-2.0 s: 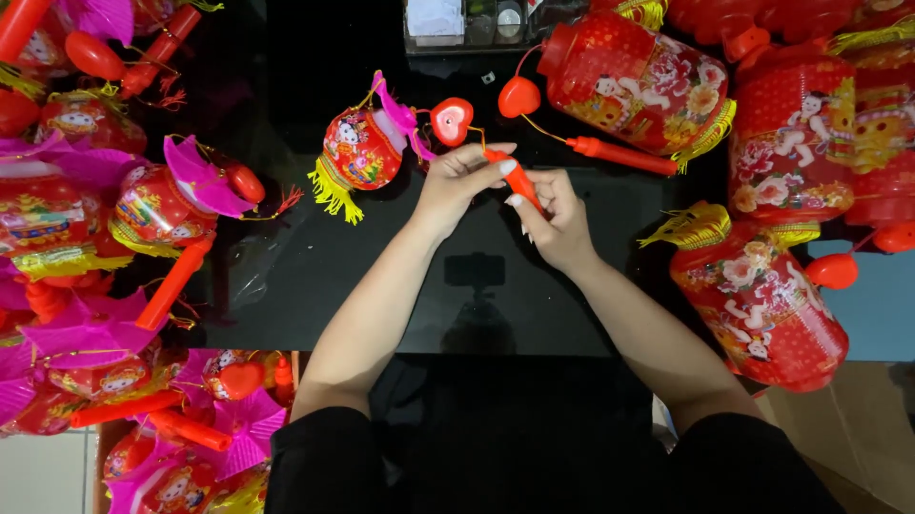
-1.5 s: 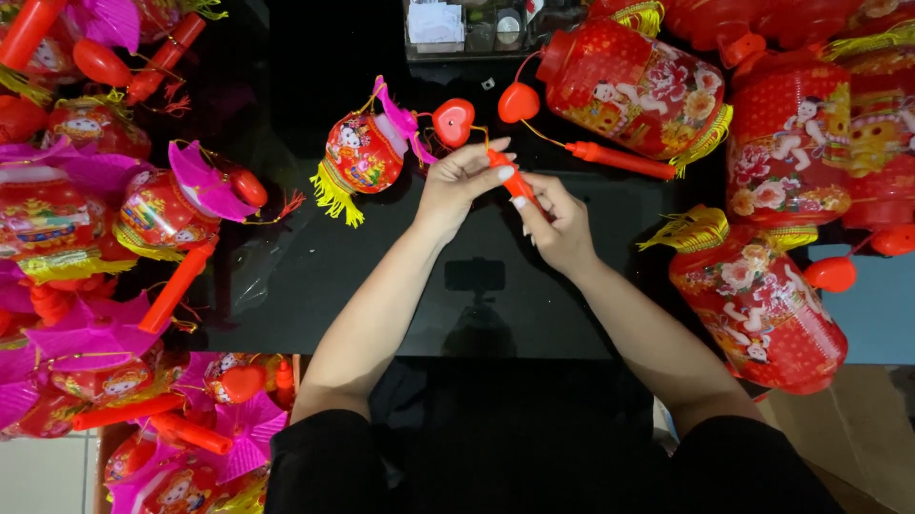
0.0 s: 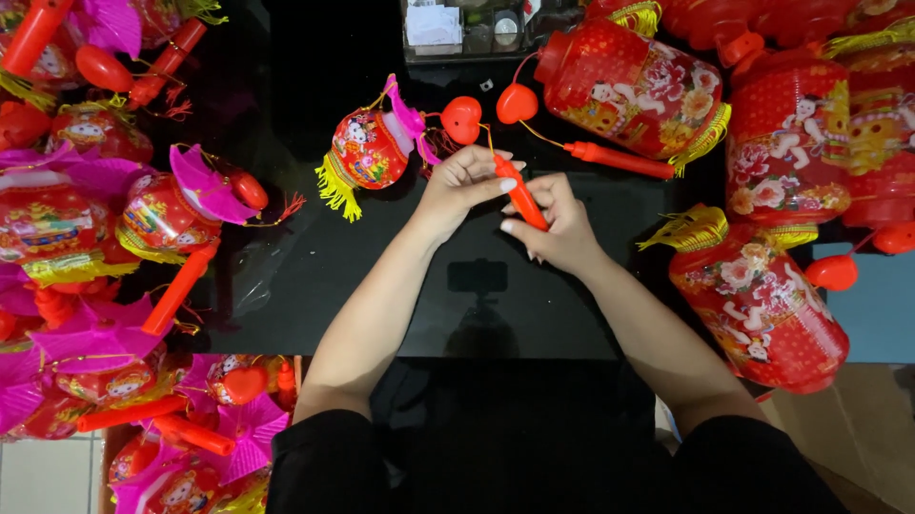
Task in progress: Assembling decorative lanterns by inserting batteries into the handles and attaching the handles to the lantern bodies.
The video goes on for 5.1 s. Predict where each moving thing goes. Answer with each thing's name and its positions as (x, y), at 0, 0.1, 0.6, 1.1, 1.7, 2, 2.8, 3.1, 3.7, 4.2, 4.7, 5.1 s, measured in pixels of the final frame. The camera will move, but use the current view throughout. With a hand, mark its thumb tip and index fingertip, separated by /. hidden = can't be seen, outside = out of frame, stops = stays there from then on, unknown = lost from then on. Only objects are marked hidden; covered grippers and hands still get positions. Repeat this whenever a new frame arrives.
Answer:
small round red lantern with pink roof: (372, 148) (372, 148) (372, 148) (372, 148) (372, 148) (372, 148) (372, 148) (372, 148) (372, 148) (372, 148) (372, 148) (464, 159)
red plastic lantern handle: (520, 194) (522, 195) (521, 186) (516, 187) (518, 187) (528, 200) (527, 205) (528, 210) (531, 213) (531, 213) (557, 187) (551, 192)
left hand: (514, 183)/(509, 153) (516, 184)/(513, 155) (513, 182)/(508, 149) (510, 179)/(502, 149) (513, 185)/(507, 150) (517, 189)/(514, 156) (521, 199)/(520, 163) (517, 199)/(518, 166) (518, 203)/(521, 169) (519, 211)/(529, 174) (494, 242)/(514, 201) (464, 196)/(442, 99)
right hand: (508, 227)/(526, 191) (513, 213)/(519, 192) (518, 208)/(518, 192) (522, 210)/(526, 195) (524, 206)/(524, 195) (542, 190)/(518, 196) (540, 177)/(537, 238) (534, 188)/(539, 240) (537, 196)/(529, 228) (547, 189)/(544, 249) (572, 174)/(545, 212) (560, 177)/(531, 198)

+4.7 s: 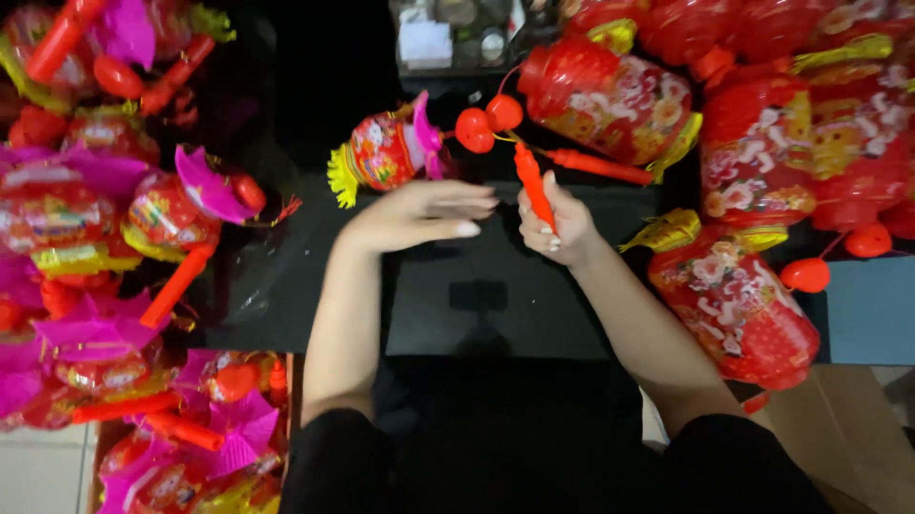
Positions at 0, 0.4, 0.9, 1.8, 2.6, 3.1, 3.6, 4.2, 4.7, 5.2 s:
small round red lantern with pink roof: (386, 150) (427, 147) (443, 183) (459, 195) (473, 227) (456, 256) (422, 217) (379, 190) stops
red plastic lantern handle: (535, 187) (528, 191) (540, 170) (513, 188) (529, 220) (508, 244) (514, 185) (532, 174) (498, 162) (506, 167)
left hand: (470, 233)/(490, 195) (444, 193)/(425, 103) (418, 176)/(439, 168) (445, 204)/(460, 178) (452, 271)/(464, 218) (438, 272)/(441, 277) (426, 224)/(410, 206) (499, 137)/(512, 137) (465, 140)/(481, 127) (471, 140)/(489, 134)
right hand: (548, 175)/(524, 211) (537, 177)/(510, 197) (545, 162)/(515, 168) (520, 181)/(499, 173) (504, 242)/(516, 212) (493, 269)/(496, 250) (518, 192)/(521, 168) (530, 186)/(537, 170) (525, 186)/(522, 210) (549, 185)/(553, 202)

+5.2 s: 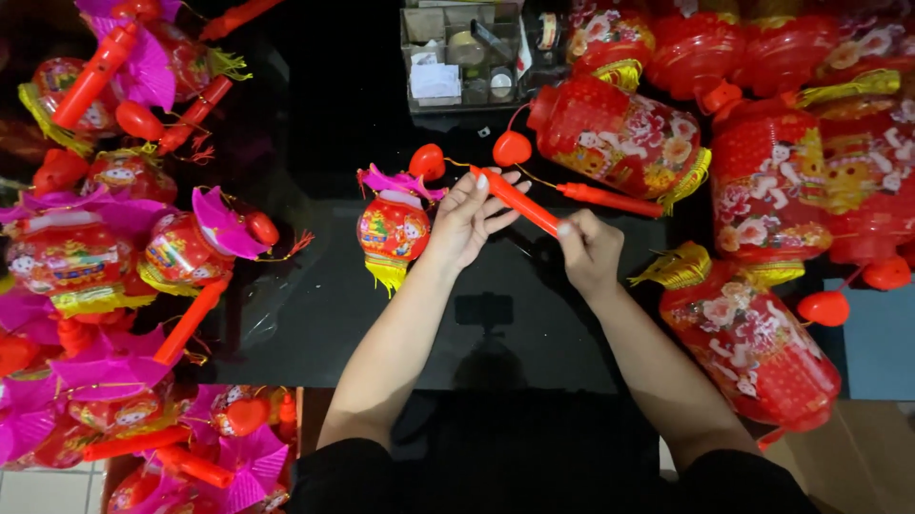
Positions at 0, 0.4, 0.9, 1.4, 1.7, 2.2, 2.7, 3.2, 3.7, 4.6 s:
red plastic lantern handle: (519, 203) (518, 199) (516, 199) (520, 199) (526, 203) (530, 208) (527, 208) (506, 264) (554, 222) (543, 247)
blue and white battery: hidden hidden hidden hidden hidden hidden hidden (492, 219) (499, 272) (508, 235)
left hand: (484, 177)/(501, 171) (486, 177)/(498, 171) (485, 176)/(496, 171) (485, 176)/(497, 170) (485, 177)/(497, 171) (490, 183)/(502, 175) (478, 177)/(489, 172) (476, 177)/(492, 178) (529, 209)/(543, 227) (465, 183)/(488, 187)
right hand: (562, 219)/(566, 235) (553, 210)/(550, 237) (554, 209)/(550, 240) (548, 216)/(548, 229) (544, 228)/(558, 204) (546, 226)/(552, 209) (543, 225)/(553, 220) (511, 285)/(502, 270) (578, 199)/(570, 201) (516, 237)/(523, 214)

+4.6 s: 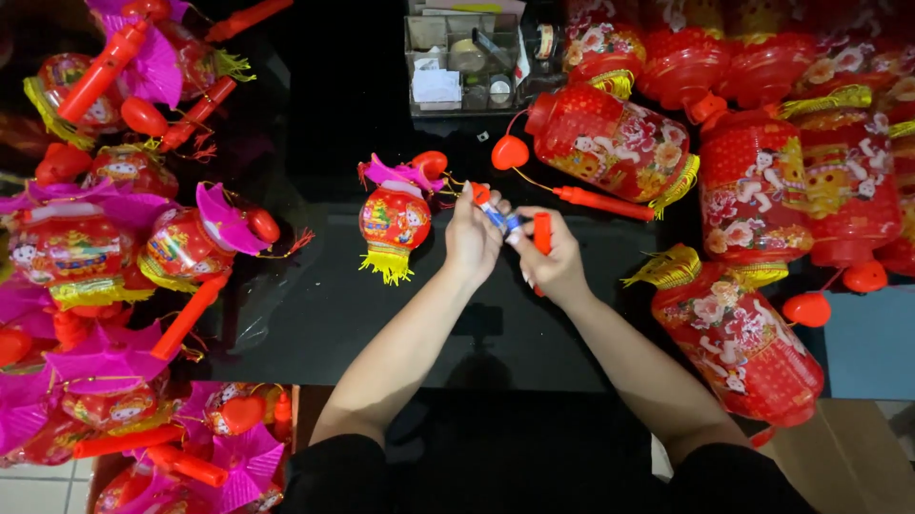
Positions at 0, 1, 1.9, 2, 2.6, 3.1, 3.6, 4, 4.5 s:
red plastic lantern handle: (542, 246) (562, 225) (516, 215) (514, 212) (515, 219) (517, 211) (517, 208) (521, 210) (522, 215)
blue and white battery: (492, 213) (505, 190) stops
left hand: (466, 183)/(488, 188) (498, 187)/(496, 180) (486, 181)/(494, 169) (485, 179)/(492, 166) (488, 186)/(492, 175) (488, 185)/(491, 165) (487, 186)/(489, 163) (491, 188)/(493, 164) (495, 191)/(498, 167)
right hand: (516, 236)/(522, 214) (554, 212)/(554, 195) (525, 239)/(537, 224) (521, 237)/(530, 225) (522, 242)/(535, 227) (530, 236)/(541, 223) (533, 233)/(547, 226) (526, 238)/(553, 214) (524, 237)/(544, 226)

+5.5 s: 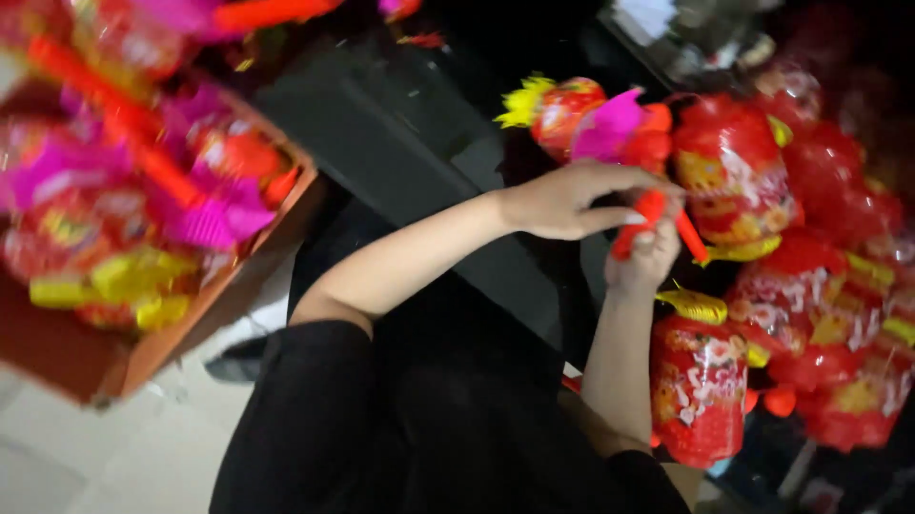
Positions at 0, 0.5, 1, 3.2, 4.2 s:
small round red lantern with pink roof: (579, 121) (373, 167) (60, 346) hidden hidden
red plastic lantern handle: (639, 224) (552, 170) (93, 212) hidden hidden
left hand: (647, 217)/(681, 190) (412, 224)/(410, 165) (59, 362)/outside unknown
right hand: (650, 231)/(649, 197) (559, 167)/(528, 169) (122, 243)/(110, 212) (612, 126)/(693, 43) (655, 83)/(697, 48)

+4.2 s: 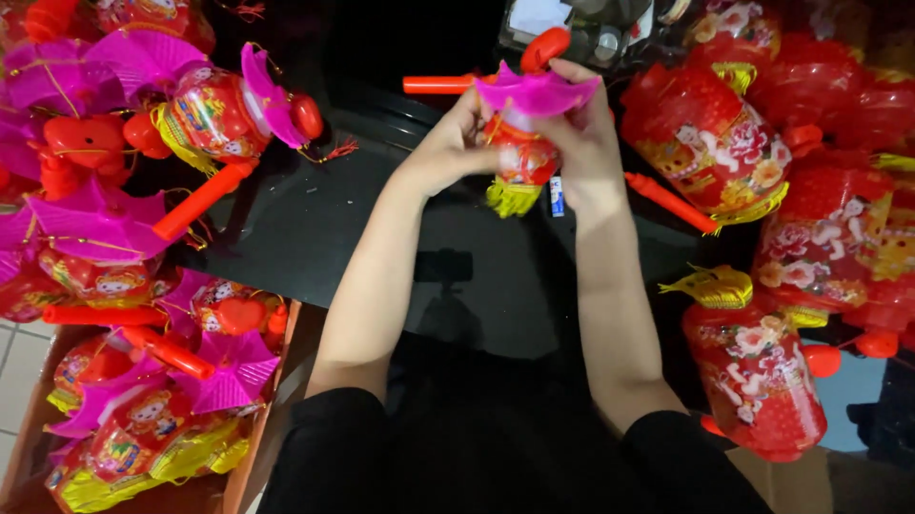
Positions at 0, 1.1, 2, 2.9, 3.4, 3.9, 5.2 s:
second small red lantern with pink roof: (526, 136) (564, 134) (544, 133) (524, 128) (519, 131) (539, 175) (599, 97)
left hand: (510, 158)/(502, 96) (496, 139)/(530, 102) (515, 181)/(537, 103) (489, 166)/(521, 115) (484, 165)/(515, 108) (478, 157)/(528, 156) (557, 166)/(519, 68)
right hand: (525, 116)/(555, 63) (596, 125)/(605, 70) (584, 107)/(579, 95) (613, 130)/(595, 147) (602, 238)/(599, 198) (581, 201)/(581, 117) (647, 84)/(685, 57)

